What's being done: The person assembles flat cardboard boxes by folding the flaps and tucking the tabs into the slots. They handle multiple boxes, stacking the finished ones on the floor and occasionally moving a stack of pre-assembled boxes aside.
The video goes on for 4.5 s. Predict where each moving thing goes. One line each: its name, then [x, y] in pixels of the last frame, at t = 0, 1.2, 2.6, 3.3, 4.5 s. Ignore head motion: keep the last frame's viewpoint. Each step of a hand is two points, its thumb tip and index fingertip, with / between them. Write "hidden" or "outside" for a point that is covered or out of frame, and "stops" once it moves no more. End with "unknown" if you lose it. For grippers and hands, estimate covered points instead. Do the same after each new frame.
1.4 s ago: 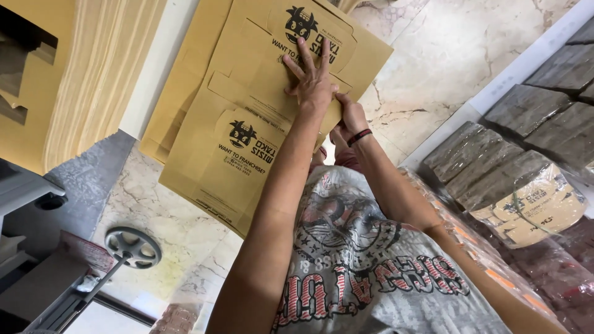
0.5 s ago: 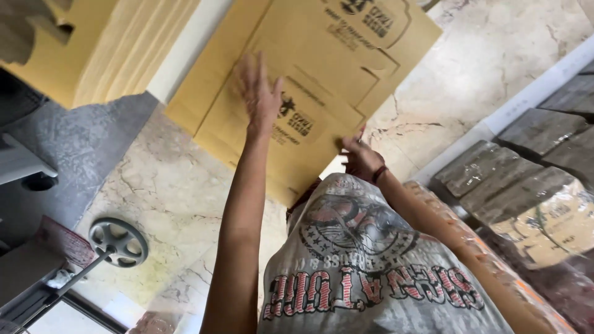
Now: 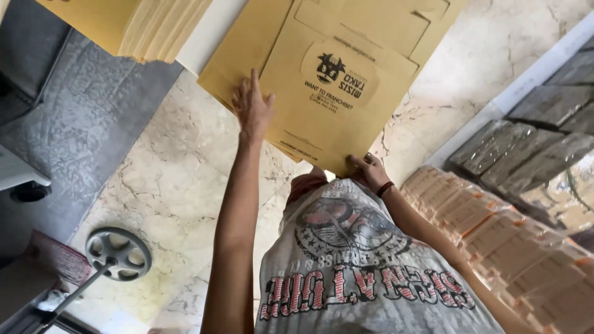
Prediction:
die-cut printed cardboard sheet: [357, 51] [337, 66] [353, 43] [426, 54] [325, 35]
left hand: [275, 98]/[258, 72] [359, 116]/[339, 67] outside [402, 9]/[392, 13] [304, 163]/[313, 164]
right hand: [350, 156]/[353, 162] [353, 124]/[354, 138] [337, 128]/[339, 133] [449, 149]/[445, 137] outside

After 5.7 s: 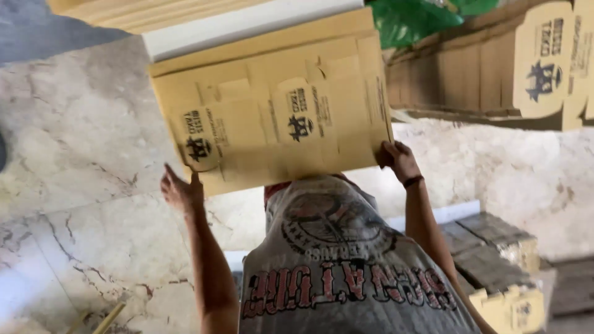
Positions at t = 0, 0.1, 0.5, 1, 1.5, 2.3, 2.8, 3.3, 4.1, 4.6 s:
die-cut printed cardboard sheet: [274, 113] [270, 109] [262, 112] [272, 108] [292, 113] [279, 107] [292, 111] [285, 99] [295, 110] [295, 110]
left hand: [202, 167]/[173, 157] [242, 145]/[217, 129] [367, 133]/[357, 84] [333, 125]/[356, 91] [321, 138]/[356, 113] [313, 119]/[350, 120] [311, 116]/[348, 119] [321, 126]/[339, 117] [352, 45]/[357, 35] [365, 54]/[366, 36]
right hand: [381, 140]/[381, 144] [379, 139]/[379, 142] [380, 143]/[391, 158] [390, 138]/[385, 150] [343, 149]/[340, 148] [335, 131]/[331, 143] [341, 143]/[340, 145] [407, 118]/[404, 124] [388, 87]/[388, 99] [382, 58]/[374, 61]

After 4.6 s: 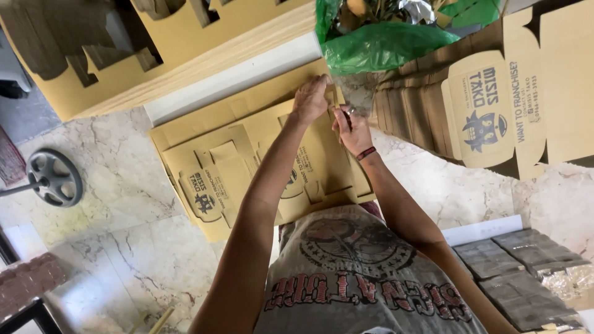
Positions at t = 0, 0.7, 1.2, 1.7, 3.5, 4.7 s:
die-cut printed cardboard sheet: [265, 162] [267, 157] [254, 167] [233, 183] [252, 155] [254, 163]
flat printed cardboard box blank: hidden [308, 142] [316, 145] [310, 142] hidden [505, 92]
left hand: [330, 101]/[328, 86] [367, 165]/[362, 156] [348, 172]/[353, 162] [321, 194]/[329, 180] [334, 191]/[339, 173] [408, 97]/[425, 57]
right hand: [337, 111]/[333, 111] [353, 139]/[360, 147] [358, 157]/[373, 164] [348, 163]/[358, 158] unknown

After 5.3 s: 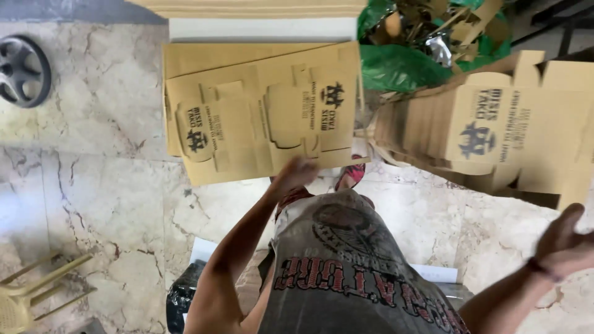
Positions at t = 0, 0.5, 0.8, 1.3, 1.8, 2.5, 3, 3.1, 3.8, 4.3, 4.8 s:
die-cut printed cardboard sheet: [265, 111] [267, 114] [240, 114] [245, 107] [233, 120] [247, 124] [224, 126] [223, 123] [218, 108] [246, 95] [248, 92]
left hand: [315, 171]/[316, 167] [201, 171]/[202, 167] [180, 169]/[180, 156] [175, 163]/[164, 152] [265, 152]/[240, 114] [223, 156]/[241, 126] [214, 140]/[249, 134] [217, 144]/[248, 133] [202, 136]/[210, 114] [205, 172]/[208, 147] [186, 146]/[161, 144]
right hand: [556, 202]/[575, 221] [373, 149]/[385, 147] [383, 134]/[385, 141] [352, 169]/[347, 175] [254, 151]/[262, 155] [237, 164]/[238, 172] [207, 156]/[207, 155] [210, 155]/[210, 155] [217, 154]/[222, 155] [299, 149]/[306, 146] [358, 121]/[373, 122]

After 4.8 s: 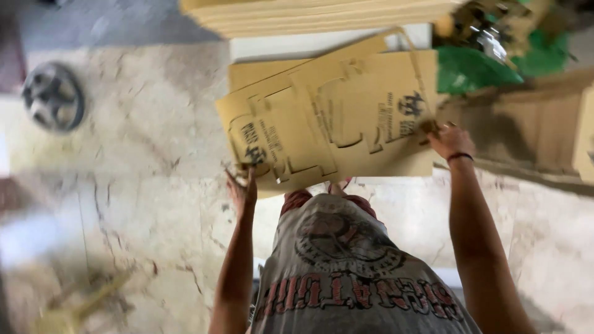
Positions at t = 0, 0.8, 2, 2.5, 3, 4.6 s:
die-cut printed cardboard sheet: [325, 111] [347, 115] [352, 123] [367, 128] [363, 113] outside
left hand: [256, 169]/[227, 168] [226, 141]/[225, 142] [193, 83]/[187, 67] [207, 39]/[198, 44] [227, 126]/[219, 122] outside
right hand: [428, 131]/[441, 131] [485, 87]/[483, 86] outside unknown

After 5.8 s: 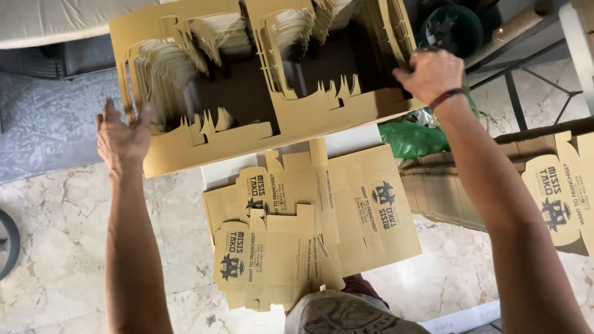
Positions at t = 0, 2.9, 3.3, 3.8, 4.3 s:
die-cut printed cardboard sheet: [269, 79] [296, 31] [281, 69] [277, 67] [285, 63]
left hand: [150, 105]/[103, 99] [101, 39]/[99, 38] [157, 92]/[117, 82] [197, 173]/[189, 115] [165, 107]/[121, 91]
right hand: [391, 71]/[413, 67] outside [422, 69]/[437, 70] [406, 121]/[402, 75] [421, 63]/[423, 59]

